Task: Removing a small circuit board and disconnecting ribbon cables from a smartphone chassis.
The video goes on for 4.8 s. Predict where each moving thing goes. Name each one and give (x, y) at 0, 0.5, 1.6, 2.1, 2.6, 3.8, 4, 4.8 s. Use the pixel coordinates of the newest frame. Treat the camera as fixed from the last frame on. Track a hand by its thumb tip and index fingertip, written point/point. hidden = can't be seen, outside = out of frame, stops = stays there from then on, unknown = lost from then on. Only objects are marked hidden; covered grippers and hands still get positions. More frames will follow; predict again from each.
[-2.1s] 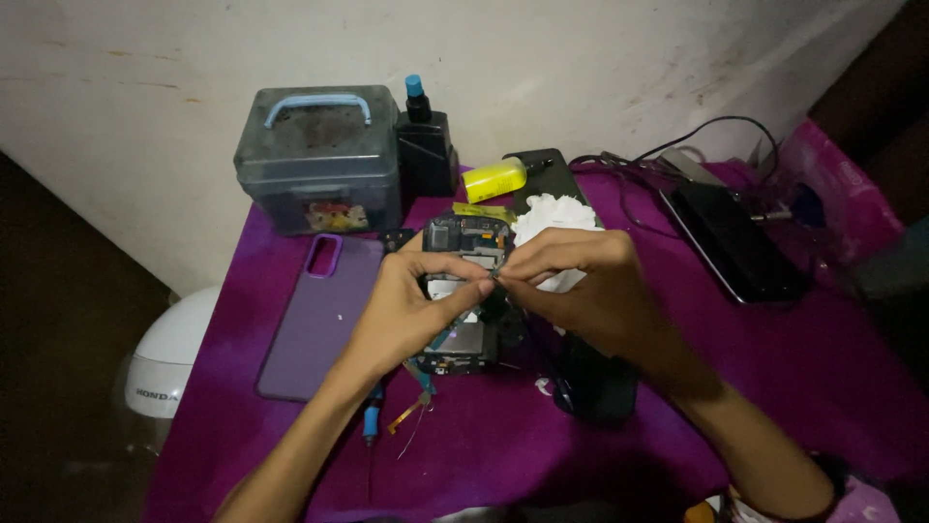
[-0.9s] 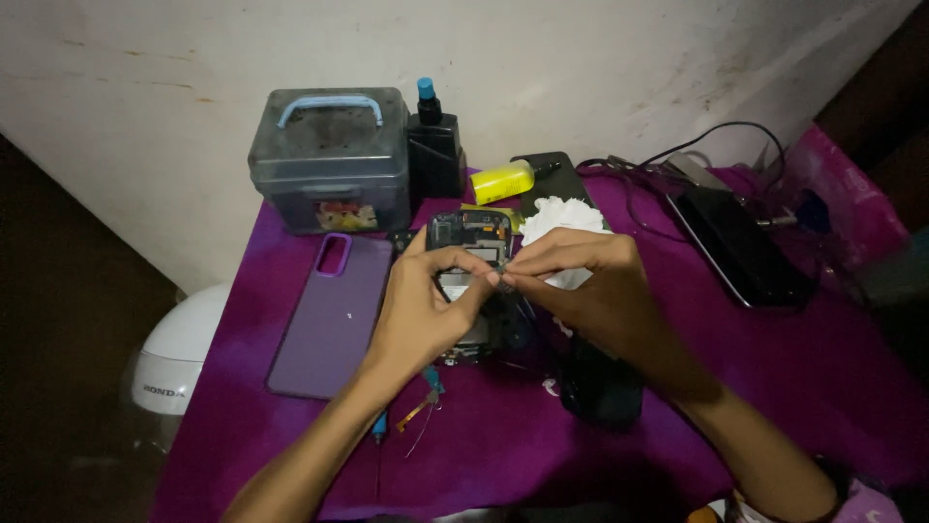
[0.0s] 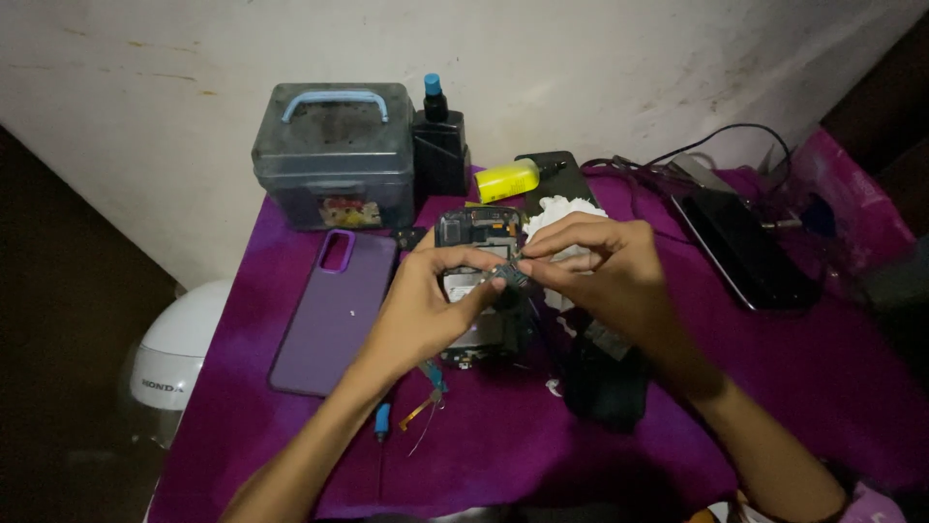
opened black smartphone chassis: (476, 286) (477, 285) (479, 288) (476, 287) (479, 287) (479, 284) (466, 277) (463, 271)
blue-green circuit board: (504, 279) (508, 276) (508, 279) (507, 278) (513, 281) (506, 270) (503, 257) (508, 258)
left hand: (503, 284)/(507, 268) (502, 287)/(506, 268) (504, 287)/(508, 268) (500, 279)/(502, 271) (506, 281)/(505, 274) (515, 269)/(509, 265) (498, 262)/(493, 260) (503, 259)/(499, 252)
right hand: (524, 271)/(526, 251) (518, 274)/(525, 250) (520, 276)/(531, 252) (521, 281)/(530, 256) (523, 270)/(530, 238) (518, 271)/(528, 249) (522, 286)/(530, 248) (543, 285)/(557, 240)

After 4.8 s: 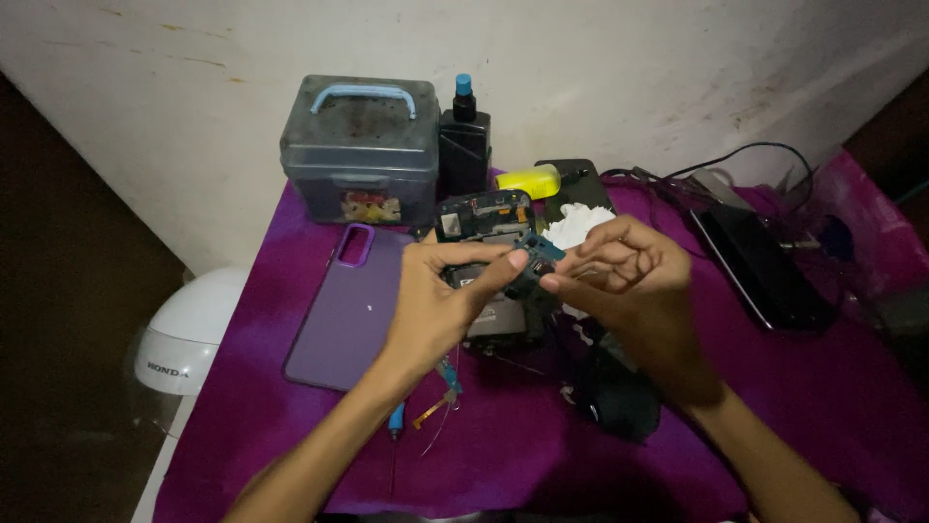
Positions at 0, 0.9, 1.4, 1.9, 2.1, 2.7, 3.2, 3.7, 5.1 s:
opened black smartphone chassis: (491, 272) (491, 274) (494, 278) (496, 276) (498, 274) (498, 276) (502, 286) (505, 360) (502, 313)
blue-green circuit board: (533, 261) (534, 265) (540, 268) (536, 267) (531, 269) (526, 269) (530, 283) (501, 336) (528, 283)
left hand: (533, 262)/(527, 255) (533, 267)/(527, 250) (537, 281)/(532, 258) (545, 292)/(529, 273) (536, 280)/(514, 268) (532, 276)/(514, 273) (532, 286)/(522, 283) (532, 311)/(541, 328) (498, 289)/(537, 216)
right hand: (565, 291)/(581, 247) (593, 284)/(572, 260) (560, 270)/(550, 258) (548, 291)/(557, 274) (544, 295)/(549, 271) (545, 294)/(543, 265) (563, 263)/(554, 217) (552, 323)/(539, 314) (567, 285)/(567, 266)

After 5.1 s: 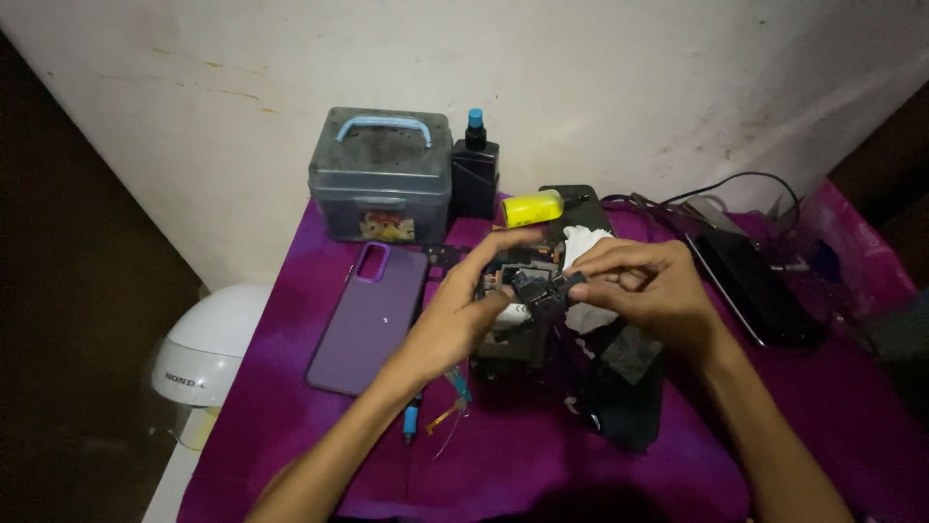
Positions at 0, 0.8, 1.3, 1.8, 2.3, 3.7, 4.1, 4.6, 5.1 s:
opened black smartphone chassis: (514, 320) (522, 325) (519, 332) (524, 325) (523, 326) (515, 320) (513, 312) (510, 304) (520, 286)
blue-green circuit board: (537, 293) (546, 297) (542, 301) (545, 298) (544, 298) (542, 295) (543, 297) (528, 314) (556, 310)
tiny black camera module: (575, 279) (566, 271) (560, 276) hidden hidden (570, 272) (564, 274) (593, 269) (588, 279)
left hand: (510, 297)/(546, 232) (525, 308)/(539, 227) (538, 321)/(549, 245) (525, 305)/(547, 239) (527, 303)/(551, 243) (531, 304)/(545, 245) (536, 312)/(537, 287) (535, 324)/(546, 308) (547, 302)/(549, 303)
right hand: (573, 297)/(572, 279) (568, 289)/(572, 261) (567, 289)/(569, 264) (568, 288)/(571, 254) (566, 286)/(568, 254) (576, 286)/(577, 267) (567, 290)/(572, 268) (593, 279)/(606, 271) (585, 289)/(582, 269)

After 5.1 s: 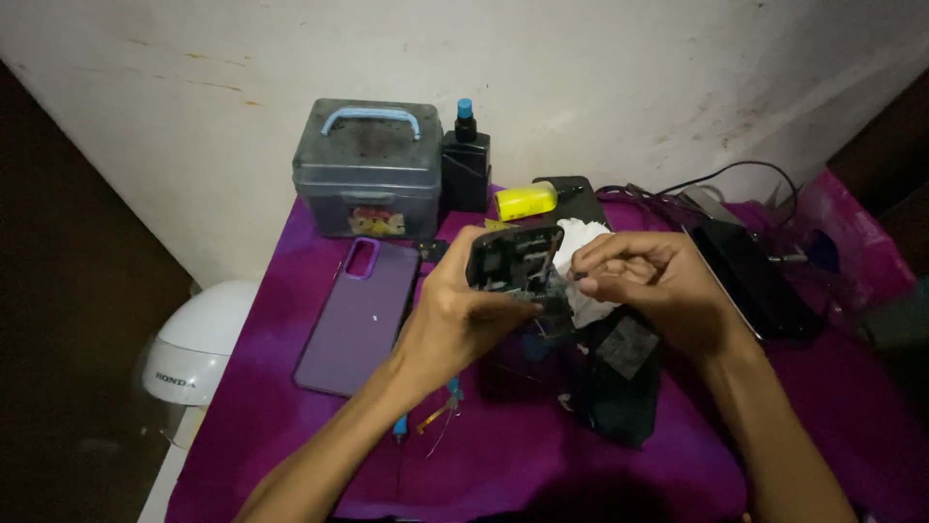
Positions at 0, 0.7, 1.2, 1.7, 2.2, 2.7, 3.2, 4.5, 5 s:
opened black smartphone chassis: (508, 285) (517, 281) (512, 281) (510, 282) (530, 283) (532, 282) (512, 301) (505, 308) (504, 306)
tiny black camera module: (579, 276) (567, 277) (577, 271) (568, 281) (552, 297) (548, 291) (579, 255) (557, 269) (559, 279)
right hand: (576, 286)/(573, 266) (567, 293)/(563, 272) (580, 284)/(574, 261) (575, 291)/(571, 273) (558, 296)/(544, 288) (552, 299)/(548, 283) (584, 256)/(578, 244) (561, 265)/(560, 262) (556, 271)/(548, 269)

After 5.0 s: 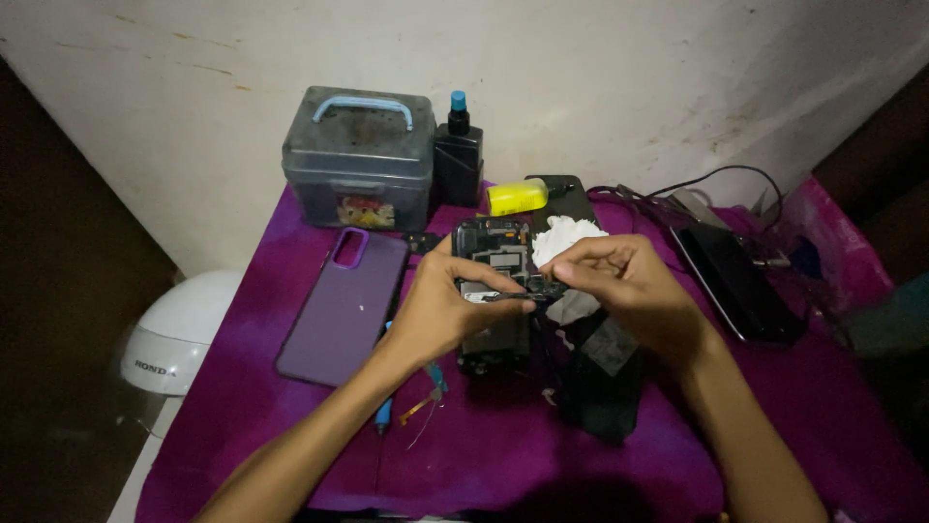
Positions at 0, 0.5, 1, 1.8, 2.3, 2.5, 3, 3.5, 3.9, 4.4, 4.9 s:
opened black smartphone chassis: (492, 295) (477, 299) (451, 311) (456, 318) (462, 326) stops
blue-green circuit board: (530, 293) (525, 266) (542, 265) (540, 273) (534, 261) (535, 273) (526, 289) (537, 292) (539, 292) (531, 294) (530, 292)
tiny black camera module: (549, 275) (556, 248) (567, 241) (559, 248) (536, 250) (525, 254) (525, 269) (530, 269) (543, 269) (546, 276) (539, 275)
left hand: (531, 309)/(525, 288) (514, 259)/(520, 253) (460, 275)/(469, 244) (462, 289)/(432, 261) (536, 263)/(536, 244) (530, 259)/(533, 245) (526, 263)/(540, 254) (539, 281)/(550, 265) (531, 282)/(539, 265) (526, 275)/(537, 265) (520, 268)/(535, 262)
right hand: (546, 267)/(539, 265) (554, 262)/(559, 239) (563, 254)/(572, 226) (555, 263)/(565, 238) (534, 260)/(540, 255) (521, 275)/(524, 260) (524, 279)/(528, 273) (537, 275)/(534, 261) (546, 274)/(549, 260) (552, 279)/(550, 269) (549, 279)/(548, 271)

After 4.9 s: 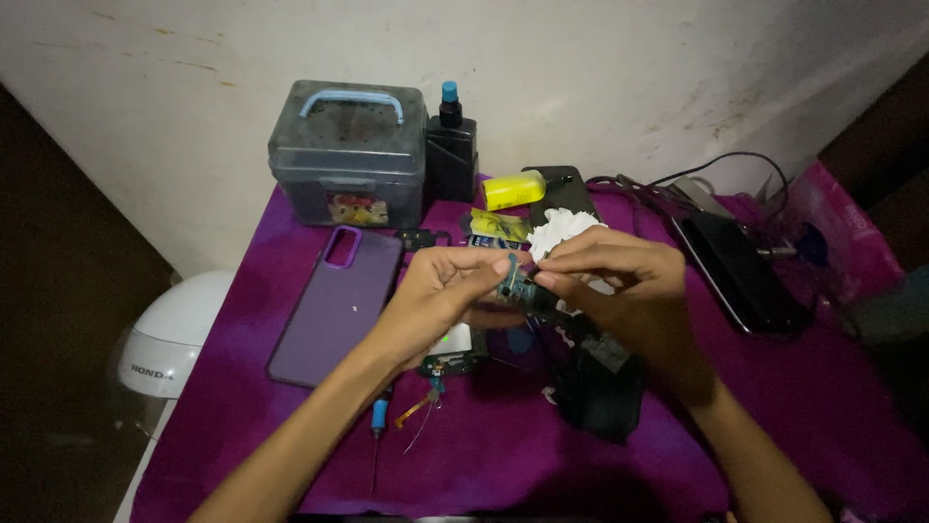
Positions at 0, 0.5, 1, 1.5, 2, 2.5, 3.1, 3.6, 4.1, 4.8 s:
blue-green circuit board: (524, 288) (523, 288) (522, 284) (525, 279) (525, 276) (531, 269) (537, 266) (527, 272) stops
left hand: (513, 264)/(529, 256) (513, 261)/(530, 252) (519, 268)/(531, 246) (535, 302)/(538, 254) (540, 296)/(540, 249) (537, 292)/(538, 246) (533, 284)/(533, 242) (531, 284)/(532, 246) (531, 288)/(537, 253) (532, 296)/(537, 262)
right hand: (544, 274)/(542, 266) (535, 274)/(535, 268) (535, 270)/(537, 263) (540, 260)/(542, 260) (550, 259)/(549, 243) (566, 276)/(543, 267) (565, 297)/(555, 282) (549, 287)/(545, 274) (549, 268)/(550, 275) (543, 264)/(551, 261)

